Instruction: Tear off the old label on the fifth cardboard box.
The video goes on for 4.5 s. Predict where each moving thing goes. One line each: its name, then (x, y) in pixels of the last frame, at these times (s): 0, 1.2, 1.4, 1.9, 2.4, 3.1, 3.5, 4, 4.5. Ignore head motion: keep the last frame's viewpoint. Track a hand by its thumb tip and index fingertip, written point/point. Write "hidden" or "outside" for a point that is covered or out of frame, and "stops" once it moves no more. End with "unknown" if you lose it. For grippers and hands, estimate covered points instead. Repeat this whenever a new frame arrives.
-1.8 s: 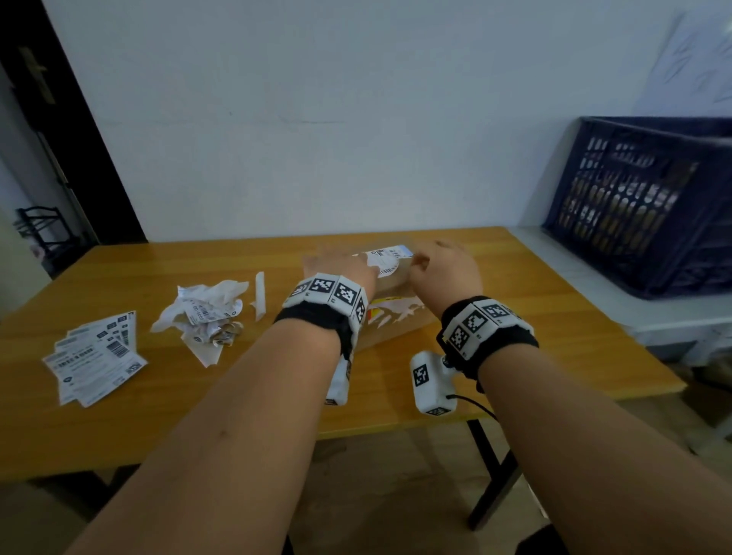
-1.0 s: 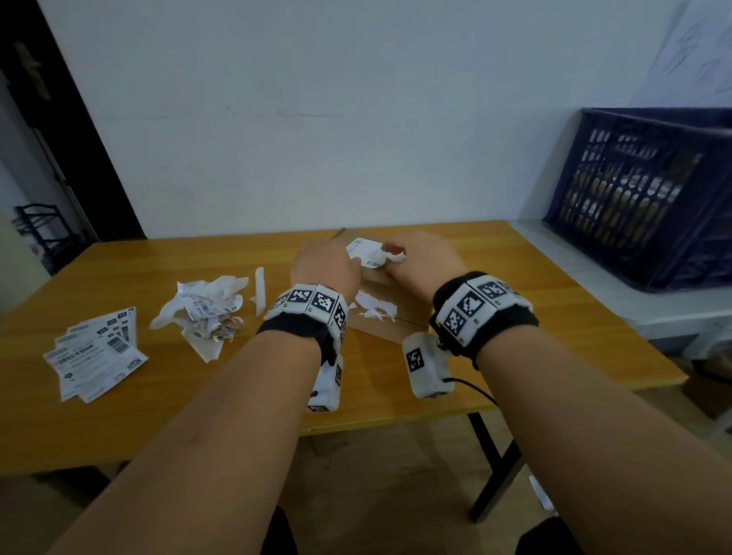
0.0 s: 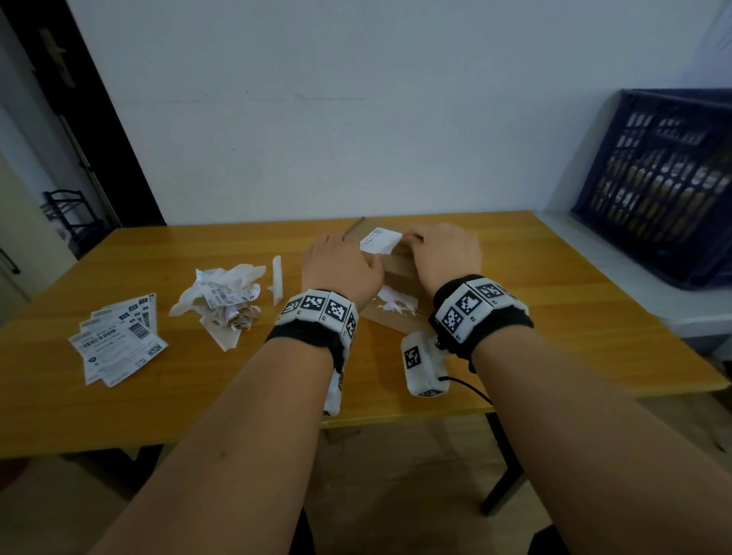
brown cardboard box: (395, 280) (386, 271) (386, 270) (383, 271) (385, 269) (389, 280) (392, 280) (392, 280) (399, 282)
old torn label with brown back: (381, 241) (373, 239) (374, 238) (375, 238) (390, 230) (385, 236) (389, 234) (401, 228) (419, 223)
left hand: (375, 249)/(355, 246) (358, 243)/(350, 235) (358, 241)/(349, 232) (360, 242)/(352, 236) (360, 245)/(354, 247) (349, 253)/(359, 250) (353, 252)/(359, 246) (355, 253)/(358, 250) (367, 255)/(358, 261)
right hand: (413, 227)/(408, 241) (398, 231)/(389, 240) (397, 227)/(388, 234) (400, 224)/(396, 232) (418, 224)/(417, 236) (390, 235)/(397, 251) (401, 229)/(411, 251) (423, 219)/(420, 236) (433, 220)/(430, 230)

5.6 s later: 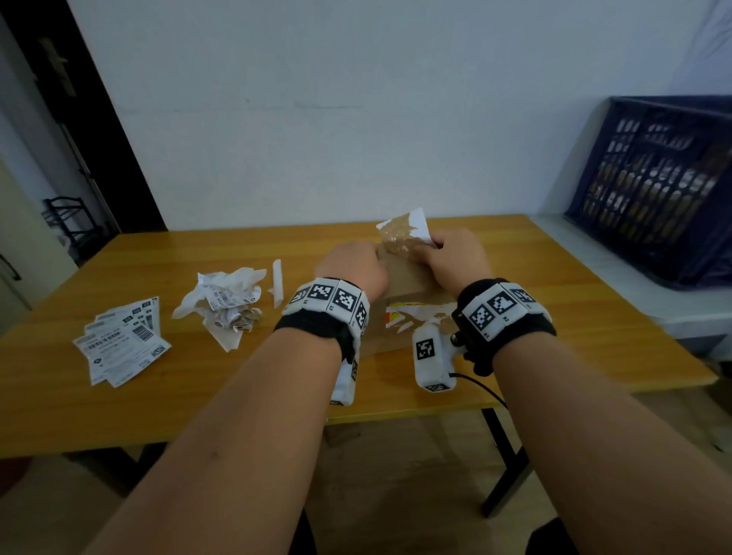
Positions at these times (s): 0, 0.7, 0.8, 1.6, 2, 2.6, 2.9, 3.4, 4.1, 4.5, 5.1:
brown cardboard box: (404, 291) (408, 288) (410, 288) (411, 285) (409, 282) (407, 282) (407, 282) (407, 282) (380, 284) (395, 283) (395, 280)
old torn label with brown back: (405, 231) (453, 215) (457, 217) (493, 224) (503, 201) (316, 197) (226, 254) (213, 290) stops
small white label scrap: hidden hidden hidden (436, 256) (436, 256) (436, 256) (436, 256) (436, 256) (428, 258) (422, 259) (407, 259)
left hand: (378, 254)/(375, 266) (378, 258)/(372, 271) (374, 259)/(371, 273) (427, 268)/(393, 259) (417, 263)/(393, 250) (242, 279)/(249, 265) (162, 292)/(167, 274) (147, 295)/(164, 282) (309, 260)/(323, 248) (340, 259)/(351, 261) (381, 255)/(374, 263)
right hand: (414, 247)/(428, 263) (456, 227)/(457, 244) (457, 230)/(463, 245) (494, 234)/(485, 244) (504, 213)/(495, 213) (343, 216)/(344, 237) (256, 265)/(236, 264) (246, 293)/(239, 279) (413, 249)/(394, 240) (456, 257)/(434, 249) (409, 262)/(410, 264)

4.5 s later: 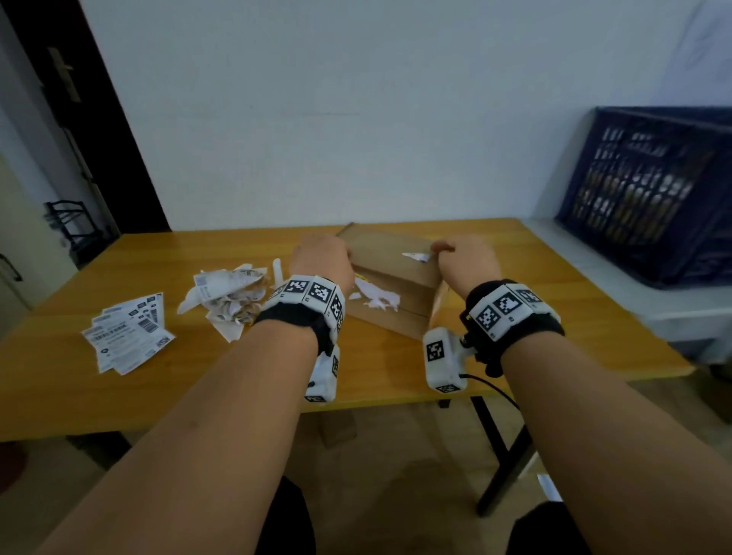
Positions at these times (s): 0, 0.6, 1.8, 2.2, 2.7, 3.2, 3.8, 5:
brown cardboard box: (391, 278) (392, 275) (386, 273) (347, 277) (351, 265) (351, 265) (351, 265) (403, 284)
small white label scrap: (417, 256) (403, 256) (417, 235) (358, 235) hidden hidden hidden hidden
left hand: (339, 254)/(350, 257) (379, 251)/(372, 259) (378, 250)/(372, 258) (312, 252)/(312, 234) (183, 285)/(204, 275) (179, 301)/(199, 292) (172, 295)/(196, 286) (365, 253)/(356, 254)
right hand: (449, 253)/(429, 246) (404, 258)/(406, 260) (429, 227)/(425, 228) (367, 223)/(363, 228) (254, 243)/(255, 251) (242, 292)/(245, 303) (255, 269)/(248, 261) (448, 274)/(418, 267)

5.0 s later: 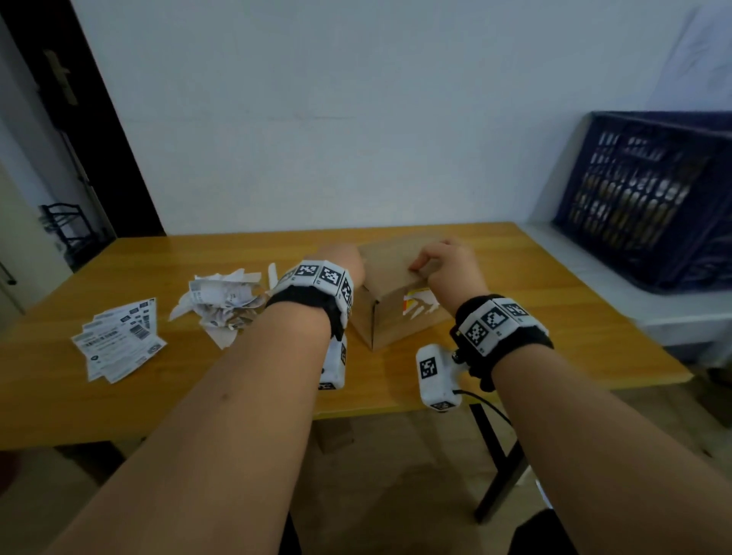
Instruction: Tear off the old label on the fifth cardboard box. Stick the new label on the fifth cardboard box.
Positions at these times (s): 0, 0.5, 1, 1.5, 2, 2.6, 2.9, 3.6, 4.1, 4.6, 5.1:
brown cardboard box: (398, 289) (389, 281) (378, 280) (387, 280) stops
new white shipping label: (124, 348) (124, 348) (124, 348) (124, 348) (132, 344) (143, 266) (244, 223) (394, 247) (397, 262) stops
left hand: (359, 259)/(351, 260) (360, 257)/(344, 268) (262, 261)/(268, 272) (77, 346)/(97, 333) (105, 367)/(95, 359) (126, 298)/(111, 298) (215, 254)/(216, 247) (401, 266)/(407, 265) (411, 280)/(420, 279) stops
right hand: (443, 280)/(412, 273) (415, 262)/(418, 251) (368, 243)/(357, 234) (178, 298)/(165, 300) (146, 344)/(158, 352) (181, 289)/(175, 293) (283, 261)/(279, 263) (420, 280)/(419, 284) (426, 290)/(424, 288) (427, 291)/(421, 295) (425, 291)/(420, 296)

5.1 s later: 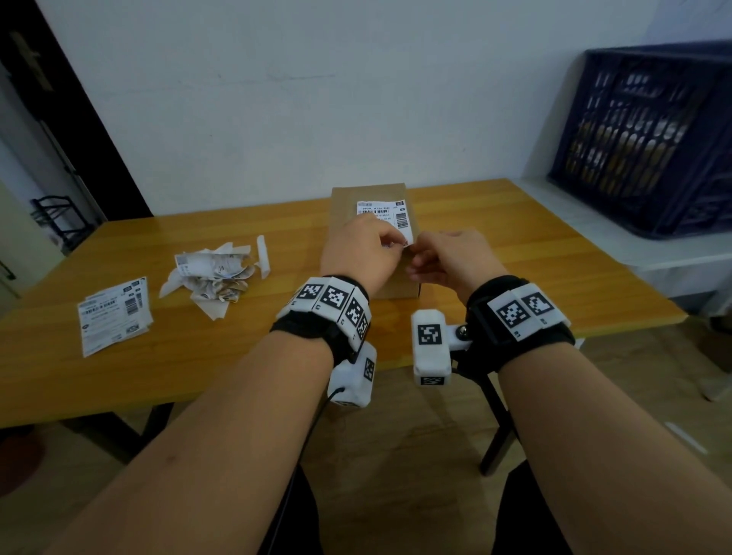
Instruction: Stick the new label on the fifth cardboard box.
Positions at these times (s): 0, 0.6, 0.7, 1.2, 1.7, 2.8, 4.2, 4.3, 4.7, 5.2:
new white shipping label: (385, 221) (387, 220) (388, 221) (389, 219) (388, 217) (390, 217) (230, 203) (192, 210) (105, 234) (90, 224)
translucent label backing paper: hidden hidden hidden hidden hidden hidden (289, 200) (261, 199) (212, 222) (181, 231)
left hand: (398, 238)/(408, 237) (398, 236)/(406, 237) (399, 237)/(406, 238) (399, 236)/(404, 236) (398, 234)/(402, 232) (406, 233)/(408, 237) (179, 196)/(185, 199) (129, 205)/(135, 208) (27, 250)/(27, 248) (3, 240)/(19, 240)
right hand: (412, 246)/(407, 252) (411, 248)/(408, 253) (411, 250)/(408, 253) (416, 243)/(408, 244) (416, 243)/(407, 249) (412, 244)/(412, 245) (332, 185)/(329, 196) (308, 189)/(302, 202) (247, 207)/(255, 230) (223, 219)/(211, 222)

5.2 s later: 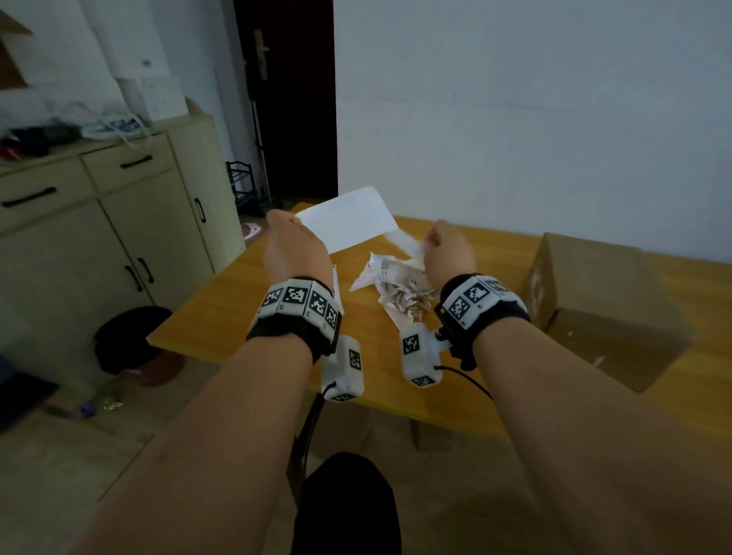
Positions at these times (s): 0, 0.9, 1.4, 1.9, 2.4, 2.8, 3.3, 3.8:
new white shipping label: (347, 220) (492, 219) (623, 246) (638, 241) (653, 214) (661, 232) (634, 260) (624, 264)
translucent label backing paper: (405, 243) (403, 258) (402, 266) stops
left hand: (288, 219)/(293, 219) (429, 209)/(431, 206) (580, 195)/(552, 191) (621, 226)/(605, 232) (632, 207)/(634, 213) (629, 239)/(619, 232) (605, 261)/(566, 242) (596, 264)/(563, 240)
right hand: (442, 240)/(428, 239) (560, 213)/(554, 209) (671, 241)/(655, 240) (699, 237)/(684, 218) (690, 229)/(666, 251) (685, 259)/(697, 276) (657, 282)/(661, 298) (649, 280)/(647, 300)

